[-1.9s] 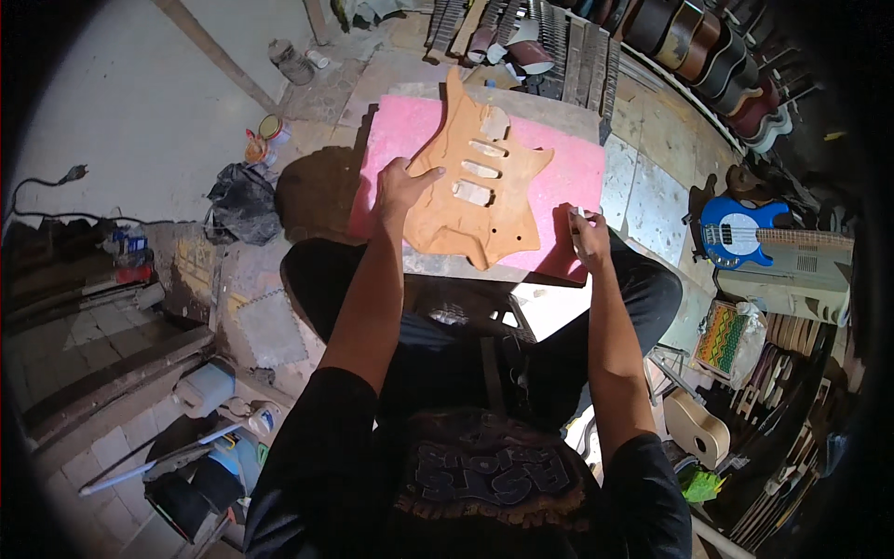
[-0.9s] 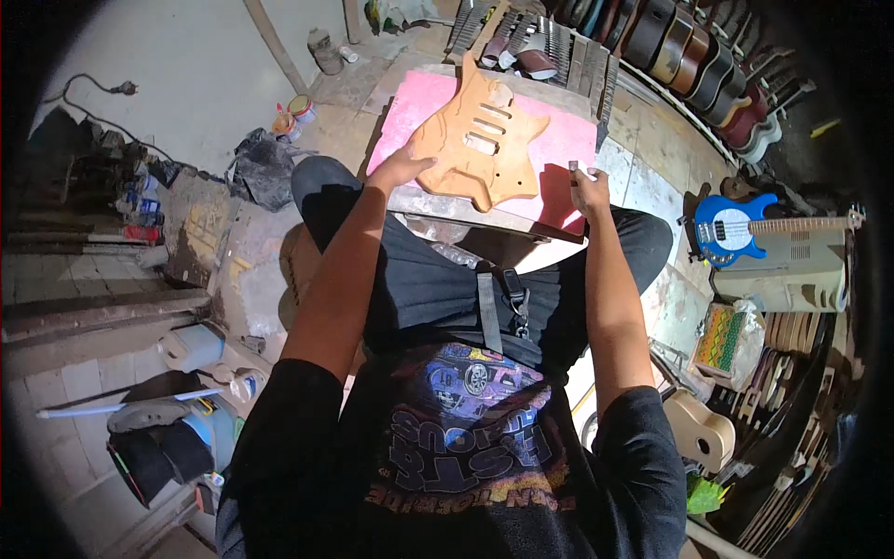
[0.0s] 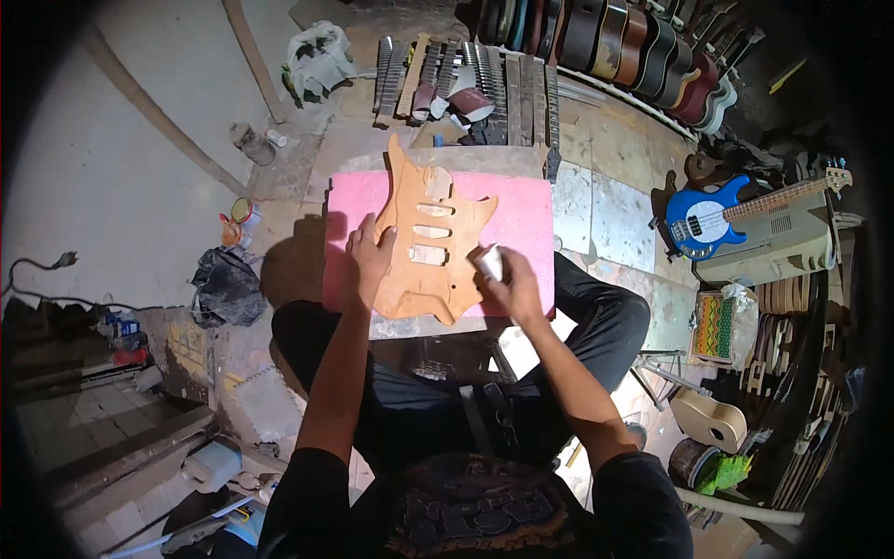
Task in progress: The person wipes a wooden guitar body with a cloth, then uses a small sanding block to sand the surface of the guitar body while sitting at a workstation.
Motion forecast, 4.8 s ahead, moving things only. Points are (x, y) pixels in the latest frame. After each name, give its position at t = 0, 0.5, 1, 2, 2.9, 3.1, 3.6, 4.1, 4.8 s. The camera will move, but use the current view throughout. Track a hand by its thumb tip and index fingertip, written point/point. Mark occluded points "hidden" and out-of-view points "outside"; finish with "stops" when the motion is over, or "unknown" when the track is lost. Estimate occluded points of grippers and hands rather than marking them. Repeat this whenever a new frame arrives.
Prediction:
wooden electric guitar body: (429, 243) (448, 244) stops
small white sanding block: (489, 263) (486, 225) (480, 241) (513, 201) (479, 234) (506, 205) (480, 224) (508, 194) (471, 190)
left hand: (395, 233)/(367, 212) (425, 239)/(395, 215) stops
right hand: (489, 281)/(500, 251) (488, 244)/(490, 225) (485, 256)/(483, 235) (508, 222)/(513, 197) (481, 252)/(479, 232) (498, 231)/(501, 205) (481, 243)/(481, 216) (506, 216)/(510, 191) (476, 214)/(476, 189)

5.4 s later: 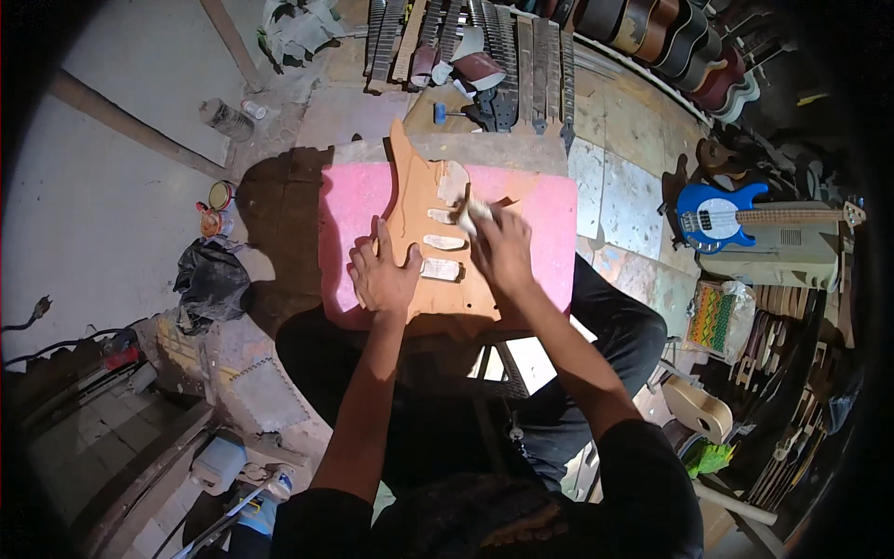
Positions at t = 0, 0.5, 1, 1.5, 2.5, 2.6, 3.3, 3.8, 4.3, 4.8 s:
small white sanding block: (474, 214) (473, 206) (468, 256) (464, 289) (480, 230) (486, 231) (485, 228) (469, 271) (491, 215) (501, 205)
right hand: (472, 241)/(471, 211) (474, 237)/(474, 208) (470, 283)/(466, 255) (468, 296)/(469, 270) (486, 255)/(481, 221) (490, 248)/(485, 216) (482, 248)/(484, 213) (475, 291)/(461, 264) (487, 245)/(487, 214) (494, 234)/(498, 202)

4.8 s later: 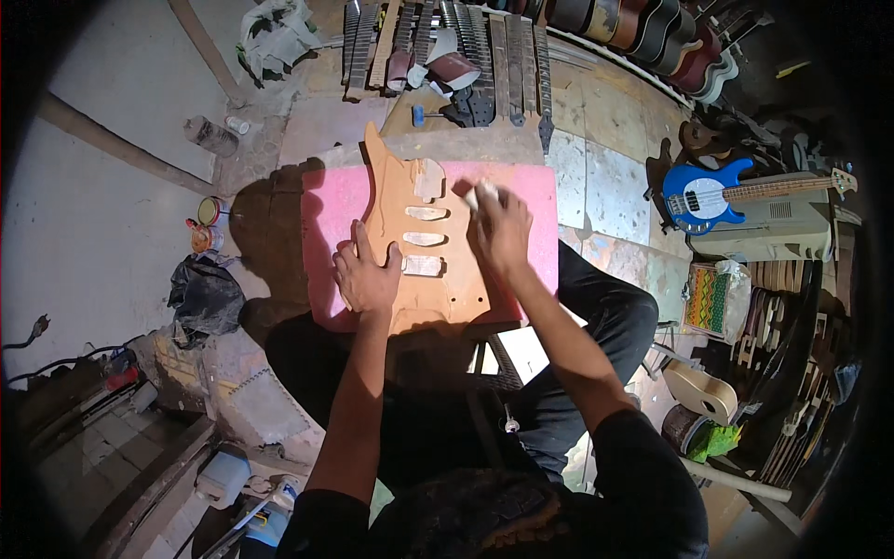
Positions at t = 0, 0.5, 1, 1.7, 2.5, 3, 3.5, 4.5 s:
small white sanding block: (481, 196) (462, 252) (451, 285) (449, 262) (452, 303) (452, 297) (443, 270) (441, 271)
right hand: (475, 226)/(477, 194) (469, 268)/(457, 243) (459, 297)/(446, 271) (450, 288)/(441, 259) (461, 321)/(449, 300) (452, 316)/(452, 294) (454, 292)/(444, 264) (454, 290)/(444, 260)

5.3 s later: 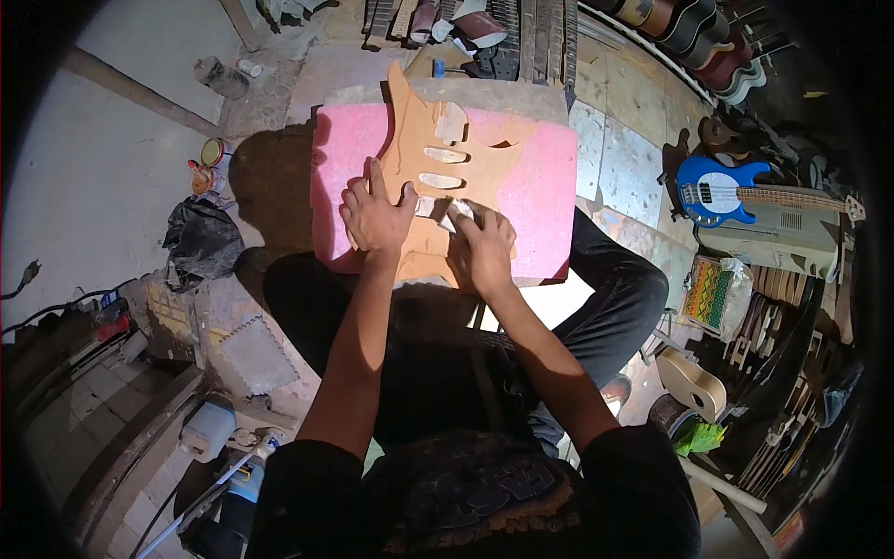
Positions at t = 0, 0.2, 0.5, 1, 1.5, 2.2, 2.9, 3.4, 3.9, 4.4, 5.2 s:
small white sanding block: (455, 215) (462, 246) (467, 268) (458, 222) (458, 237) (447, 215) (474, 188) (481, 199) (481, 215) (468, 256) (574, 123)
right hand: (463, 243)/(460, 221) (468, 268)/(461, 241) (468, 286)/(465, 263) (460, 239)/(464, 218) (460, 258)/(454, 231) (458, 246)/(448, 216) (479, 218)/(472, 186) (489, 229)/(484, 198) (491, 243)/(481, 214) (479, 263)/(471, 236) (571, 137)/(588, 111)

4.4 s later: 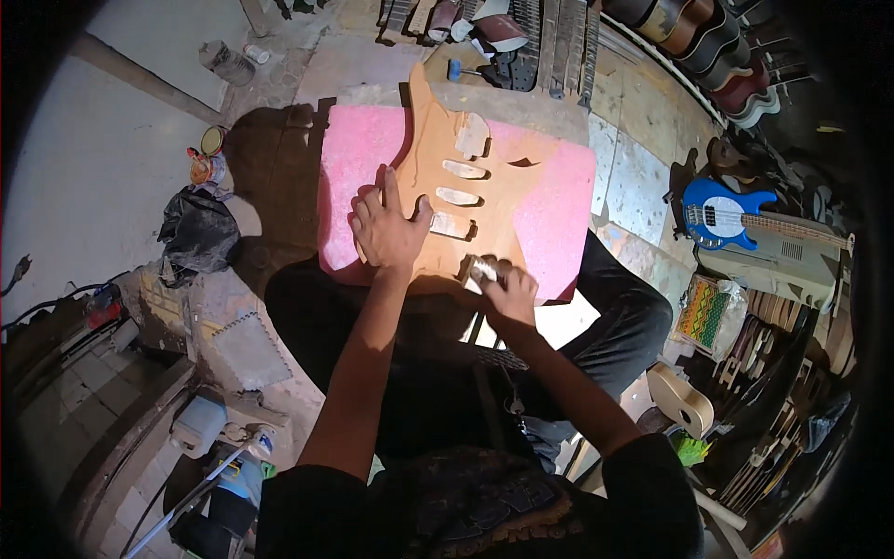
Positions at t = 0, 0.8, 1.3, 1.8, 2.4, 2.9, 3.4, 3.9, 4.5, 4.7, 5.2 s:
small white sanding block: (479, 274) (598, 148) (601, 216) (606, 217) (586, 233) (547, 280) (545, 287) (548, 281) (532, 279) (546, 245) (529, 176)
left hand: (423, 201)/(387, 171) (417, 201)/(385, 168) (521, 195)/(500, 137) (519, 268)/(514, 213) (518, 287)/(514, 234) (539, 269)/(538, 237) (502, 279)/(480, 233) (510, 272)/(486, 221) (428, 199)/(386, 172) (423, 199)/(394, 194) (461, 199)/(423, 164)
right hand: (489, 281)/(483, 255) (593, 162)/(613, 138) (592, 225)/(611, 207) (596, 222)/(617, 205) (598, 227)/(593, 209) (567, 253)/(535, 248) (558, 270)/(531, 267) (561, 265)/(549, 255) (546, 263)/(537, 255) (559, 228)/(551, 222) (525, 204)/(531, 168)

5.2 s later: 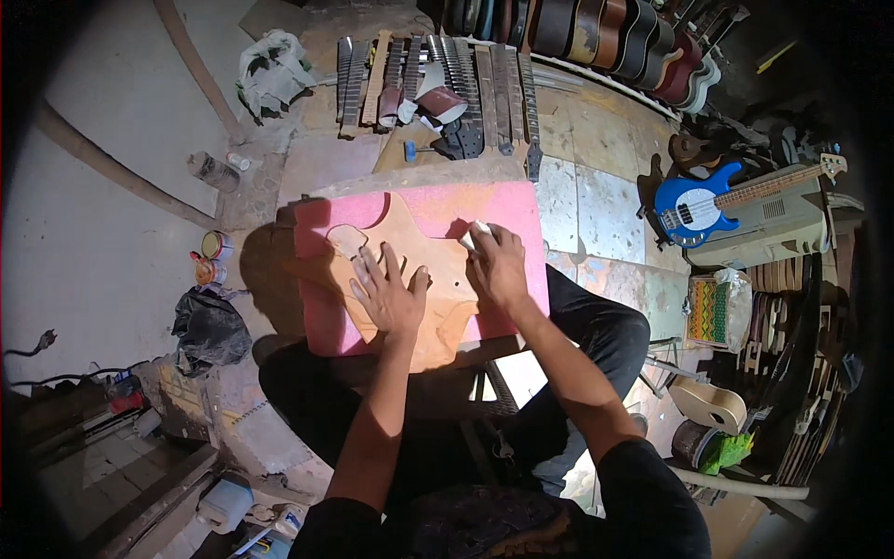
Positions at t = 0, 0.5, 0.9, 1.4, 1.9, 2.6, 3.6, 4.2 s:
small white sanding block: (475, 236) (474, 291) (477, 280) (479, 233) (476, 282) (475, 274) (471, 267) (473, 234)
right hand: (477, 262)/(475, 229) (479, 308)/(472, 280) (482, 303)/(475, 276) (478, 256)/(476, 224) (475, 293)/(470, 266) (478, 286)/(468, 259) (472, 288)/(468, 260) (474, 254)/(471, 228)

